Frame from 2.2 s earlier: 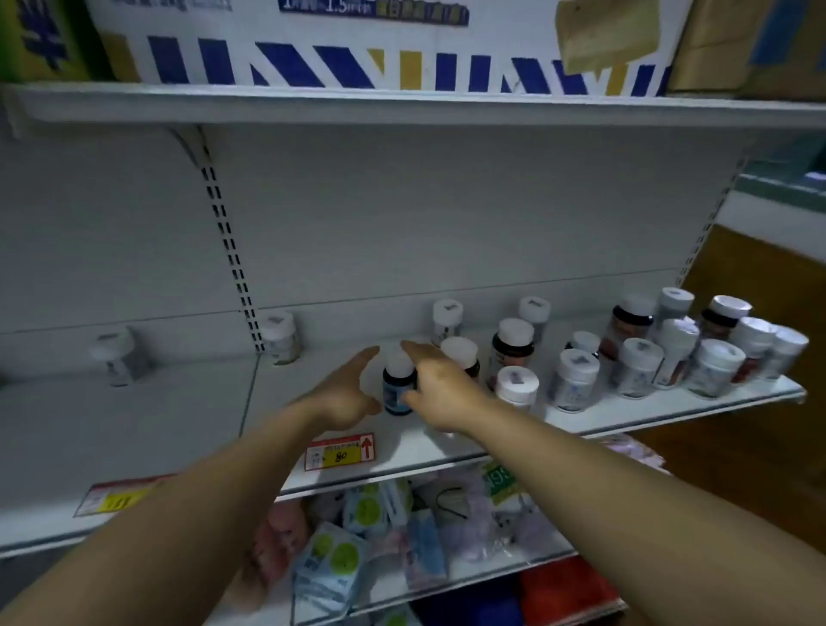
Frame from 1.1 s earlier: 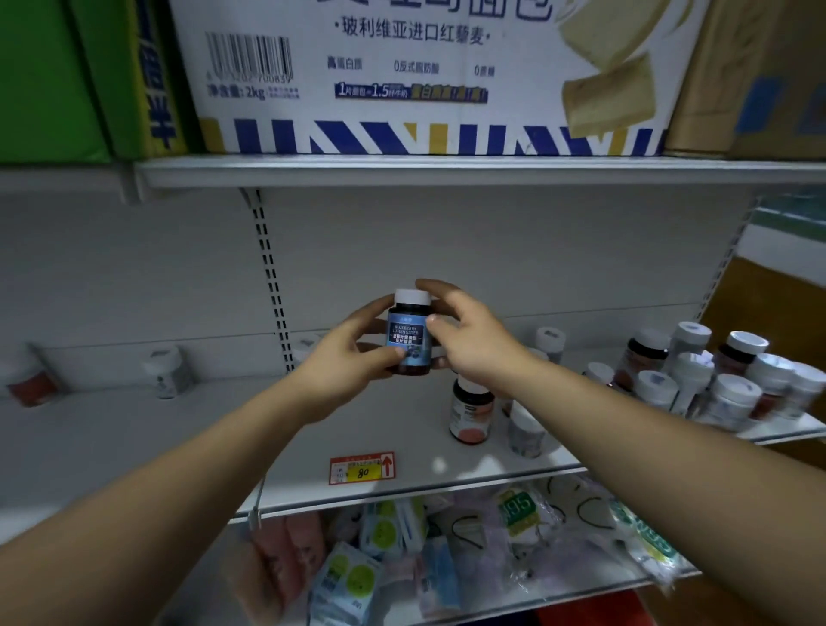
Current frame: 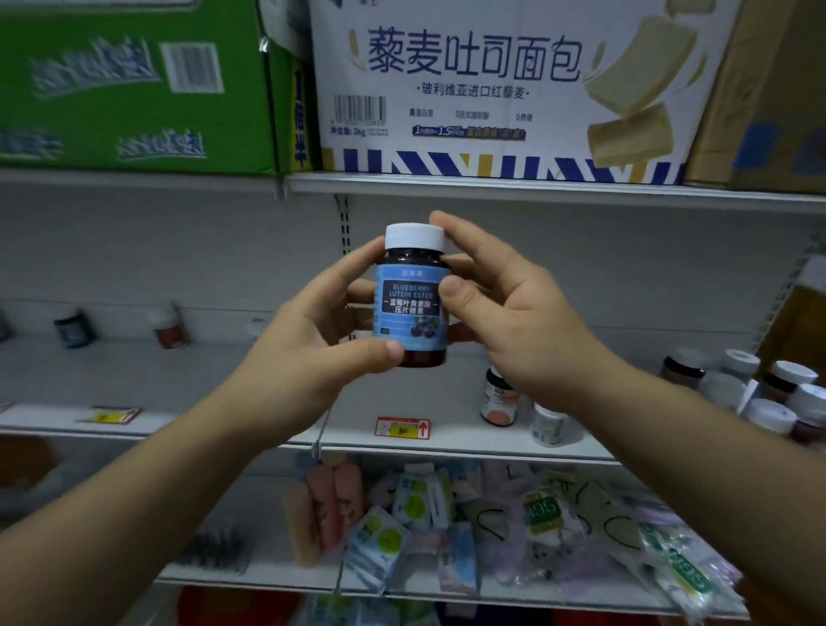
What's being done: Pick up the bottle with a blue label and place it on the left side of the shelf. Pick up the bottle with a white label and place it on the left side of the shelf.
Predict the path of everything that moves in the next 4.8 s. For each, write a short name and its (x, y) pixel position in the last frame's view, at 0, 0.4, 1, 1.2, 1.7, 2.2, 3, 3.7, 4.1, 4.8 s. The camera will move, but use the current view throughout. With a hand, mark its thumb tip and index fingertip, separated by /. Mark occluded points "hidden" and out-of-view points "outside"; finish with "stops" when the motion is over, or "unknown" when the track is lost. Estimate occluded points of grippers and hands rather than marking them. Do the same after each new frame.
dark bottle with blue label: (413, 294) (116, 324) outside outside (40, 339) (67, 347) (88, 330) stops
left hand: (400, 353)/(401, 240) (98, 369)/(74, 270) outside outside (2, 346)/(23, 317) (12, 363)/(47, 337) (37, 349)/(64, 331) (46, 320)/(90, 284) (202, 396)/(258, 343) (451, 374)/(471, 336)
right hand: (438, 277)/(433, 206) (133, 308)/(109, 252) outside outside (35, 329)/(35, 313) (57, 346)/(64, 328) (78, 328)/(86, 311) (80, 331)/(129, 299) (241, 482)/(325, 433) (503, 410)/(547, 379)

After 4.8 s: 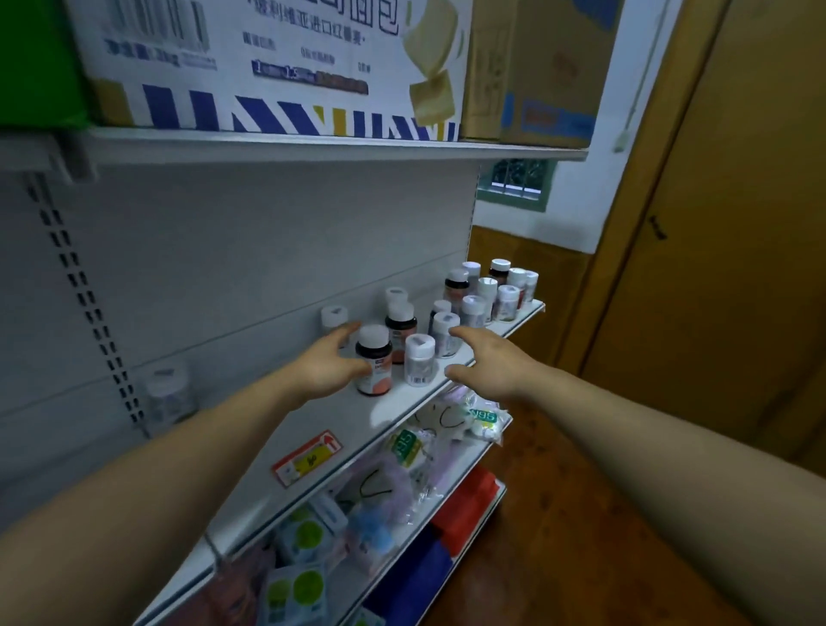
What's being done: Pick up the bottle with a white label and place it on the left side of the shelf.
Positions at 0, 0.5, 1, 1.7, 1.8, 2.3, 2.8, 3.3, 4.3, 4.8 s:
white bottle with gold-striped label: (419, 359) (419, 359) (419, 357) (443, 287) (449, 272) (509, 245) (567, 208) (303, 346) (217, 386) (215, 374)
left hand: (372, 360)/(359, 317) (401, 333)/(381, 295) (433, 377)/(417, 350) (448, 311)/(431, 260) (466, 297)/(445, 242) (538, 284)/(517, 199) (610, 255)/(579, 158) (295, 377)/(286, 312) (221, 423)/(214, 387) (223, 407)/(214, 377)
right hand: (443, 364)/(451, 322) (426, 336)/(419, 303) (433, 360)/(409, 335) (454, 258)/(440, 244) (457, 250)/(447, 229) (512, 211)/(509, 188) (569, 169)/(570, 139) (308, 341)/(284, 304) (229, 385)/(216, 367) (226, 375)/(216, 344)

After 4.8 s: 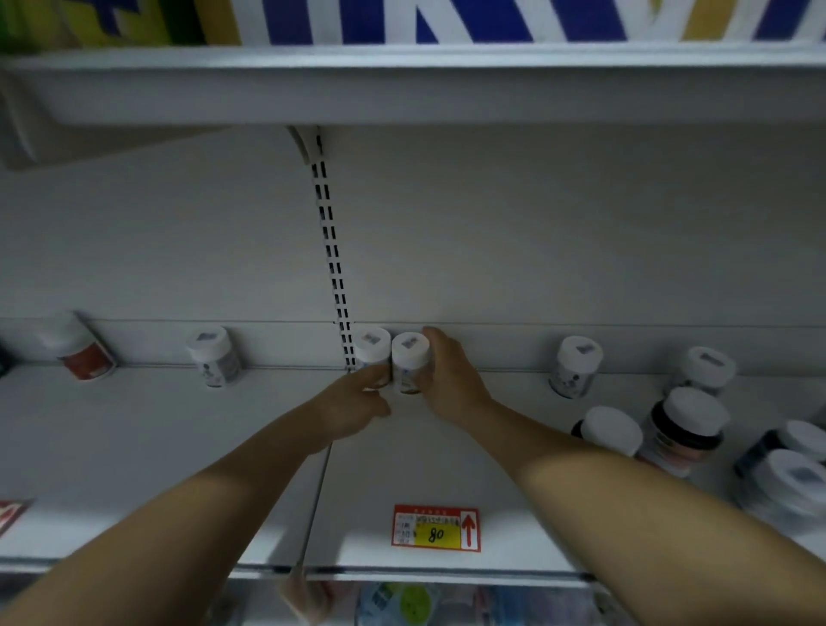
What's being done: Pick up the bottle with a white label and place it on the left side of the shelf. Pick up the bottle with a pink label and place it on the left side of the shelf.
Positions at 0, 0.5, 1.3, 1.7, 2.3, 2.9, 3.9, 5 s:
dark bottle with pink label: (607, 435) (607, 435) (622, 477) outside hidden hidden hidden outside
left hand: (389, 407)/(401, 367) (537, 455)/(535, 377) (625, 498)/(591, 416) outside unknown
right hand: (414, 370)/(424, 331) (624, 400)/(630, 347) (664, 465)/(657, 403) outside unknown

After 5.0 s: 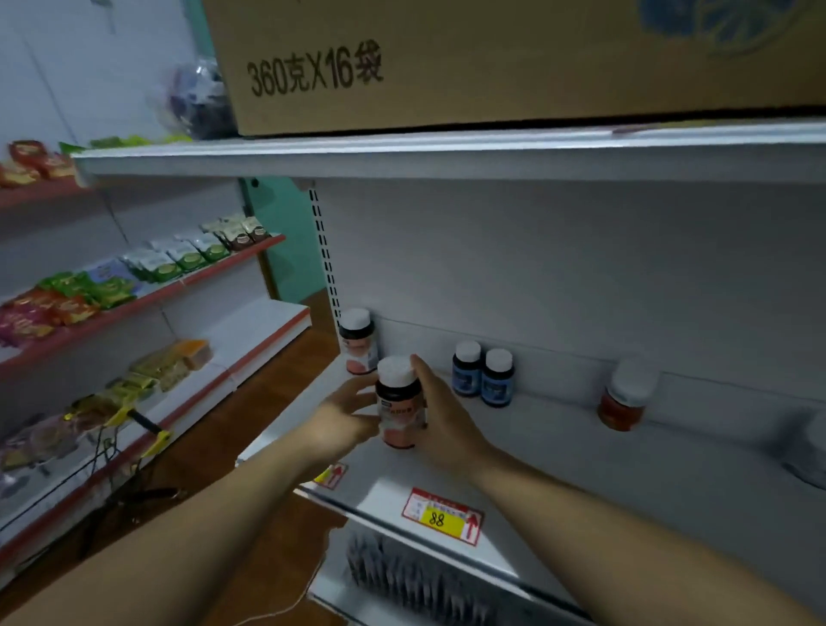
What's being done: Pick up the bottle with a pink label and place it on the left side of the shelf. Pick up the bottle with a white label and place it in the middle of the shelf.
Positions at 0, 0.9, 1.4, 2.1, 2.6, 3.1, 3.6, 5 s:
dark bottle with pink label: (400, 401) (388, 351) (388, 342) stops
left hand: (378, 428)/(381, 375) (359, 381)/(376, 348) (384, 374)/(399, 336) unknown
right hand: (384, 418)/(406, 352) (369, 347)/(386, 330) (406, 382)/(446, 342) unknown

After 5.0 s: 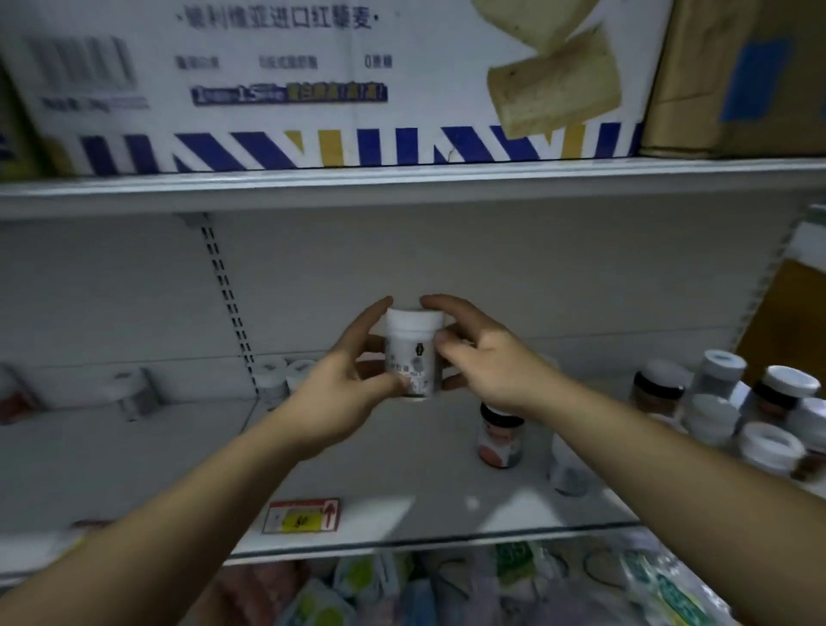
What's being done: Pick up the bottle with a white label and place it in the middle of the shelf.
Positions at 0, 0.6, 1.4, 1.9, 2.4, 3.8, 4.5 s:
white bottle with black-lettered label: (414, 352) outside outside outside (48, 477) (167, 396) (168, 392)

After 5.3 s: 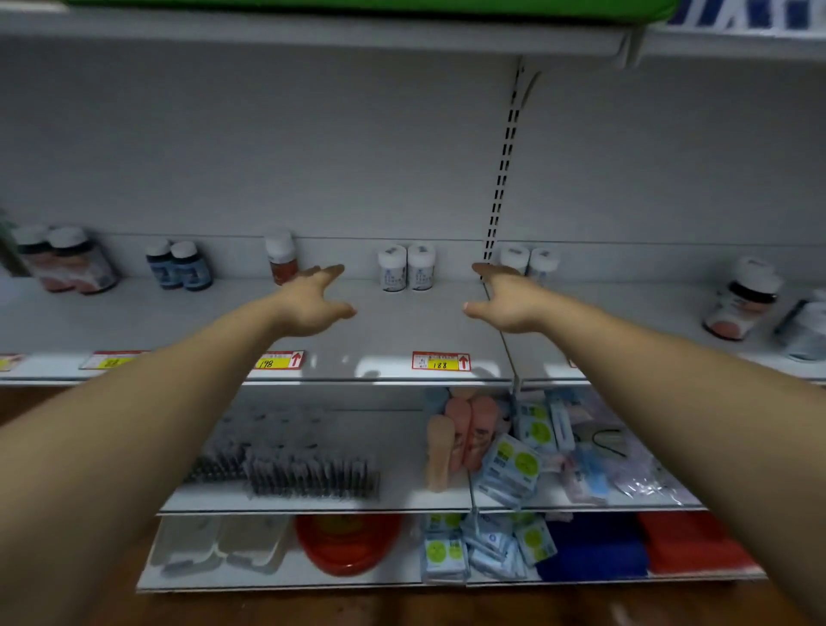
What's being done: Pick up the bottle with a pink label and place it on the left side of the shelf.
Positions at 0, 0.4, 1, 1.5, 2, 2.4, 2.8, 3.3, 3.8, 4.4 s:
dark bottle with pink label: (742, 299) (742, 299) (742, 299) (742, 299) (742, 299) (744, 306) (770, 286) outside outside outside
left hand: (355, 305)/(340, 262) (582, 314)/(564, 246) outside outside outside/(804, 242) (753, 320)/(739, 291) (801, 291)/(786, 266) outside outside outside
right hand: (459, 302)/(474, 258) (651, 336)/(649, 277) outside outside outside (778, 285)/(754, 256) (812, 244)/(787, 236) outside outside outside

